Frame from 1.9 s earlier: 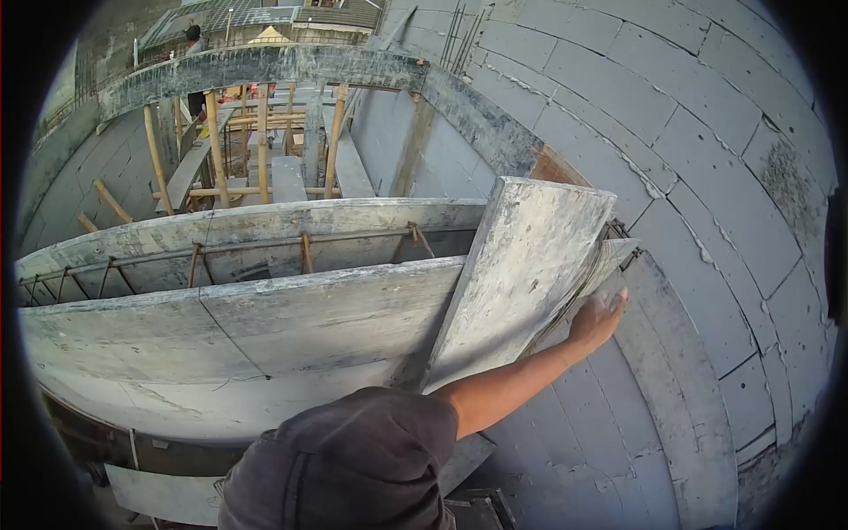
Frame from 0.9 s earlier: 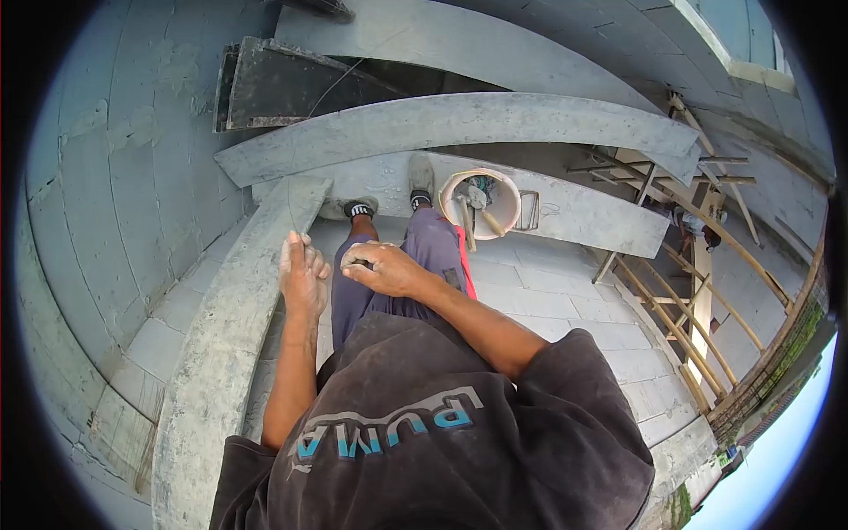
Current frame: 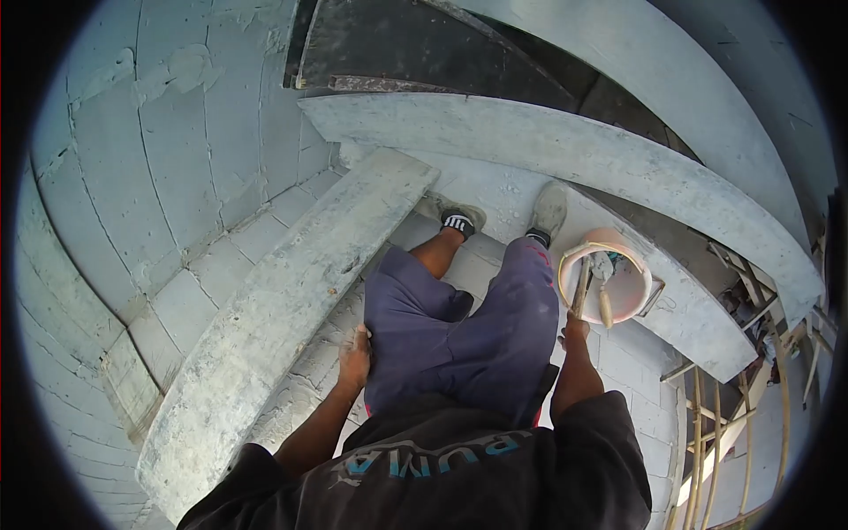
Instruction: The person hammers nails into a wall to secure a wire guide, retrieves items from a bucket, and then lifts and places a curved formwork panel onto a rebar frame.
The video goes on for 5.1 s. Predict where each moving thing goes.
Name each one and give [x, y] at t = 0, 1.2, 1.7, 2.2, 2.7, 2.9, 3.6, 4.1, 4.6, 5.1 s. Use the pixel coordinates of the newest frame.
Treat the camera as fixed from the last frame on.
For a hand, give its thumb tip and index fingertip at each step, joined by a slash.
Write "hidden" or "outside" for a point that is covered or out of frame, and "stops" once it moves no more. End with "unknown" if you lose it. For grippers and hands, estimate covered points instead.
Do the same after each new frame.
claw hammer with wooden handle: [583, 285] [111, 364] [94, 376] [73, 416] hidden hidden [50, 374] [50, 361] [56, 361] [45, 360]
single strand of thin tie wire: hidden hidden [136, 342] [96, 399] [88, 429] [89, 423] [76, 379] [76, 365] [86, 370] [68, 357]
small bunch of dark nails: hidden hidden [139, 345] [114, 400] [97, 428] hidden hidden hidden hidden hidden
left hand: [361, 325]/[367, 339] [142, 364]/[149, 361] [126, 345]/[138, 337] [104, 406]/[107, 393] [90, 433]/[89, 422] [88, 429]/[82, 417] [65, 396]/[65, 383] [64, 381]/[66, 371] [64, 382]/[67, 370] [62, 376]/[63, 360]
right hand: [568, 310]/[571, 322] [149, 383]/[152, 364] [113, 375]/[113, 368] [85, 406]/[86, 400] [75, 433]/[76, 427] unknown

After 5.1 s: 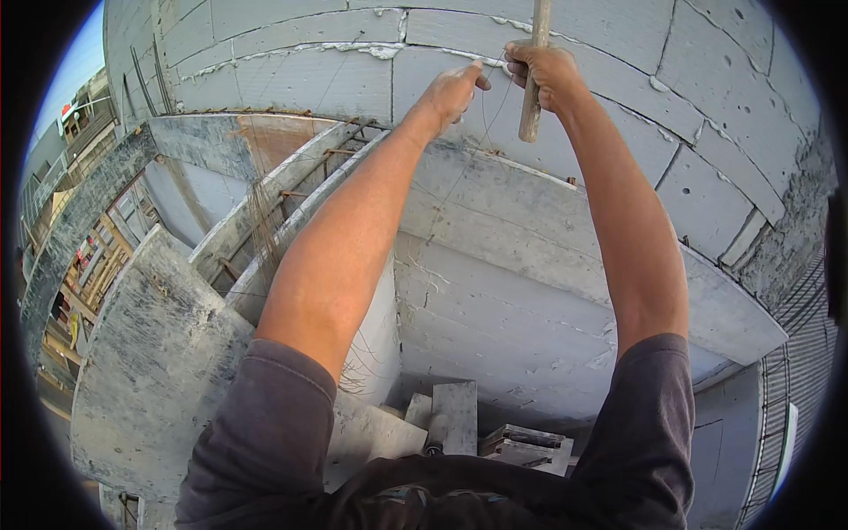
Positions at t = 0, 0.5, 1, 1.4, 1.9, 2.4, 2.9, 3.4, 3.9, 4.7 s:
claw hammer with wooden handle: [538, 53] [522, 53] [520, 65] [541, 78] [559, 74] [569, 81] [545, 71] [526, 60] [521, 54] [519, 66]
single strand of thin tie wire: [484, 132] [494, 155] [488, 139] [477, 127] [519, 130] [530, 133] [506, 129] [493, 121] [470, 123] [468, 151]
left hand: [485, 65]/[485, 90] [507, 86]/[488, 91] [478, 59]/[466, 74] [462, 69]/[470, 80] [470, 45]/[470, 46] [476, 45]/[474, 45] [477, 47]/[473, 46] [482, 50]/[479, 49] [482, 52]/[476, 50] [481, 69]/[483, 87]
right hand: [509, 47]/[508, 50] [493, 55]/[493, 56] [498, 64]/[492, 66] [517, 85]/[519, 86] [551, 95]/[554, 95] [561, 100]/[566, 105] [536, 90]/[548, 92] [514, 73]/[528, 76] stops

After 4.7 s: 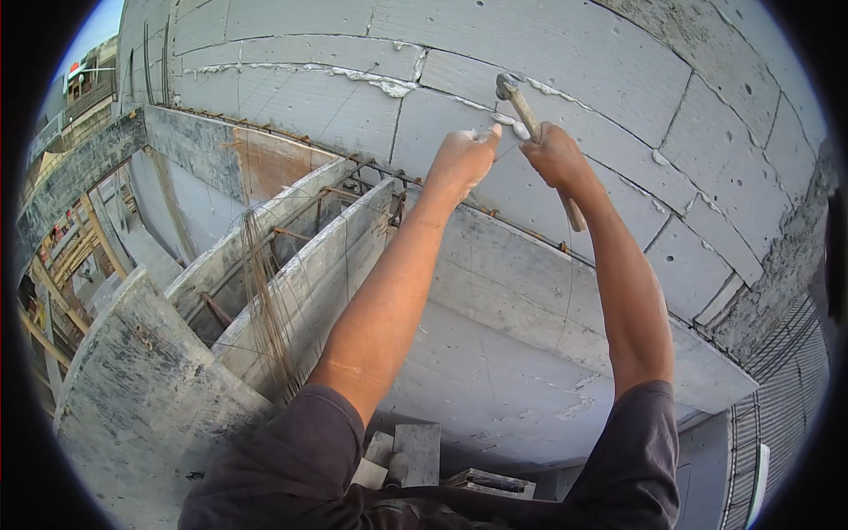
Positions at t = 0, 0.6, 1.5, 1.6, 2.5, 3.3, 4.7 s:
claw hammer with wooden handle: [534, 130] [533, 128] [532, 143] [539, 133] [590, 171] [498, 105] [501, 99]
single strand of thin tie wire: [472, 212] [492, 162] [482, 173] [481, 171] [451, 172] [431, 186] [435, 208]
small bunch of dark nails: hidden hidden hidden hidden [383, 225] [405, 256] [403, 268]
left hand: [498, 130]/[495, 147] [495, 167]/[488, 179] [483, 176]/[473, 188] [483, 177]/[473, 189] [397, 205]/[406, 206] [421, 240]/[420, 225] [418, 254]/[420, 243]
right hand: [524, 139]/[539, 142] [521, 147]/[535, 149] [520, 156]/[533, 163] [524, 153]/[538, 162] [577, 191]/[589, 190] [512, 115]/[510, 107] [514, 110]/[511, 104]

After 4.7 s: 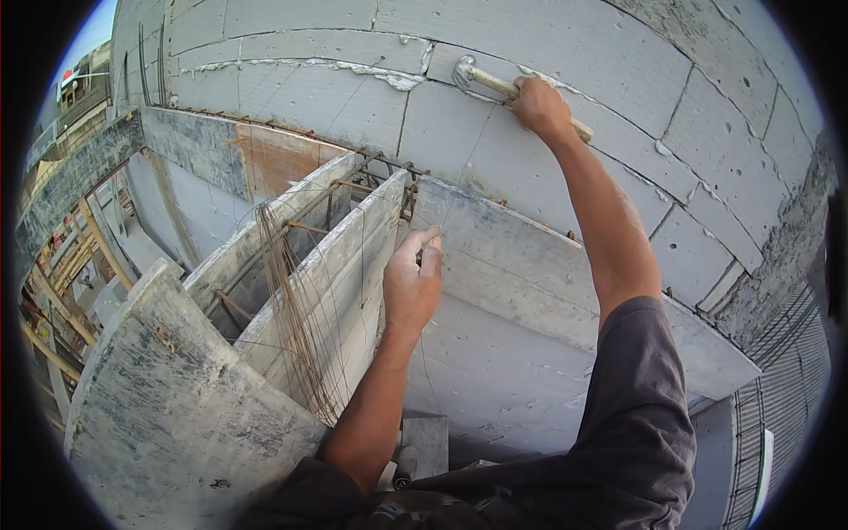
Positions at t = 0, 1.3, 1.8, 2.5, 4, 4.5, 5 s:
claw hammer with wooden handle: [509, 91] [512, 98] [518, 106] [489, 95] [589, 48] [540, 122] [542, 106]
single strand of thin tie wire: [450, 199] [447, 210] [472, 238] [471, 241] [442, 217] [445, 213] [441, 228]
small bunch of dark nails: [420, 258] hidden [448, 276] [447, 274] hidden hidden hidden
left hand: [435, 245]/[435, 234] [435, 242]/[442, 234] [467, 264]/[470, 252] [464, 262]/[465, 251] [419, 260]/[424, 255] [422, 263]/[428, 262] [418, 272]/[424, 272]
right hand: [522, 102]/[518, 97] [508, 116]/[510, 115] [496, 116]/[494, 115] [489, 101]/[492, 99] [551, 63]/[560, 57] [535, 123]/[551, 126] [537, 117]/[552, 123]

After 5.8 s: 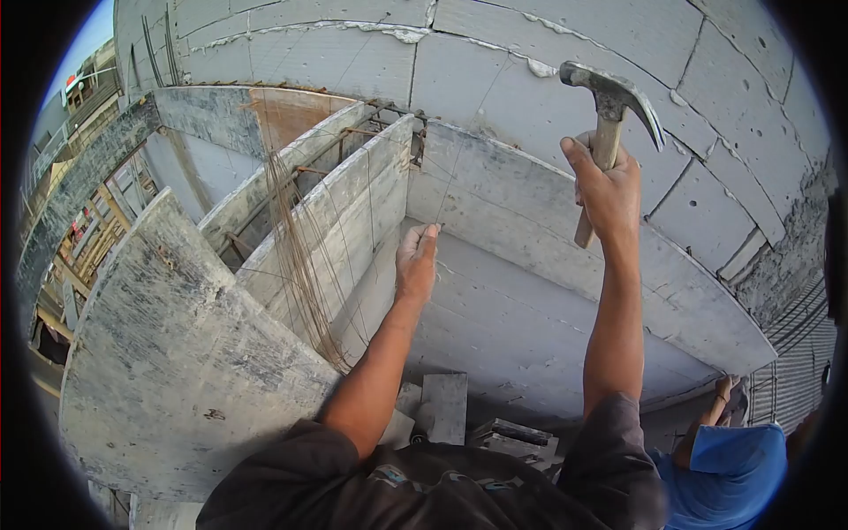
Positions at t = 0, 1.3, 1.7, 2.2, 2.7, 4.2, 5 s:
claw hammer with wooden handle: [604, 139] [516, 306] [527, 315] [534, 327] [605, 179] [492, 252] [505, 288]
left hand: [433, 228]/[439, 232] [441, 229]/[442, 240] [451, 228]/[451, 236] [450, 220]/[452, 222] [424, 229]/[430, 230] [456, 230]/[453, 226] [430, 229]/[435, 228]
right hand: [566, 144]/[574, 159] [497, 302]/[497, 307] [508, 306]/[505, 312] [515, 317]/[513, 324] [578, 202]/[584, 205] [477, 237]/[474, 242] [485, 279]/[484, 282]

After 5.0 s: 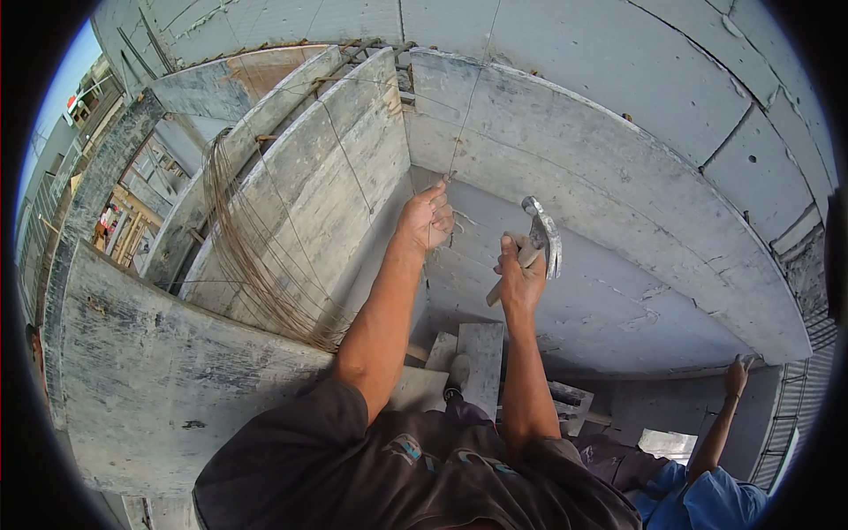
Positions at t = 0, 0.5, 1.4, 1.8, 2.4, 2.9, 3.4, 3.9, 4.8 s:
claw hammer with wooden handle: [530, 249] [465, 171] [463, 150] [462, 152] [483, 153] [577, 245] [529, 325] [507, 363] [522, 313]
single strand of thin tie wire: [460, 132] [470, 116] [483, 102] [479, 111] [485, 94] [464, 135] stops
left hand: [440, 179]/[445, 176] [432, 171]/[441, 171] [429, 168]/[437, 166] [428, 167]/[432, 167] [471, 194]/[478, 199] [439, 180]/[449, 184] [436, 171]/[446, 179] [449, 174]/[456, 187] [452, 188]/[461, 197]
right hand: [505, 239]/[505, 241] [457, 173]/[468, 171] [456, 157]/[465, 145] [455, 165]/[462, 145] [474, 165]/[482, 153] [551, 226]/[550, 227] [512, 319]/[514, 323] [492, 358]/[494, 362] [507, 338]/[512, 336]

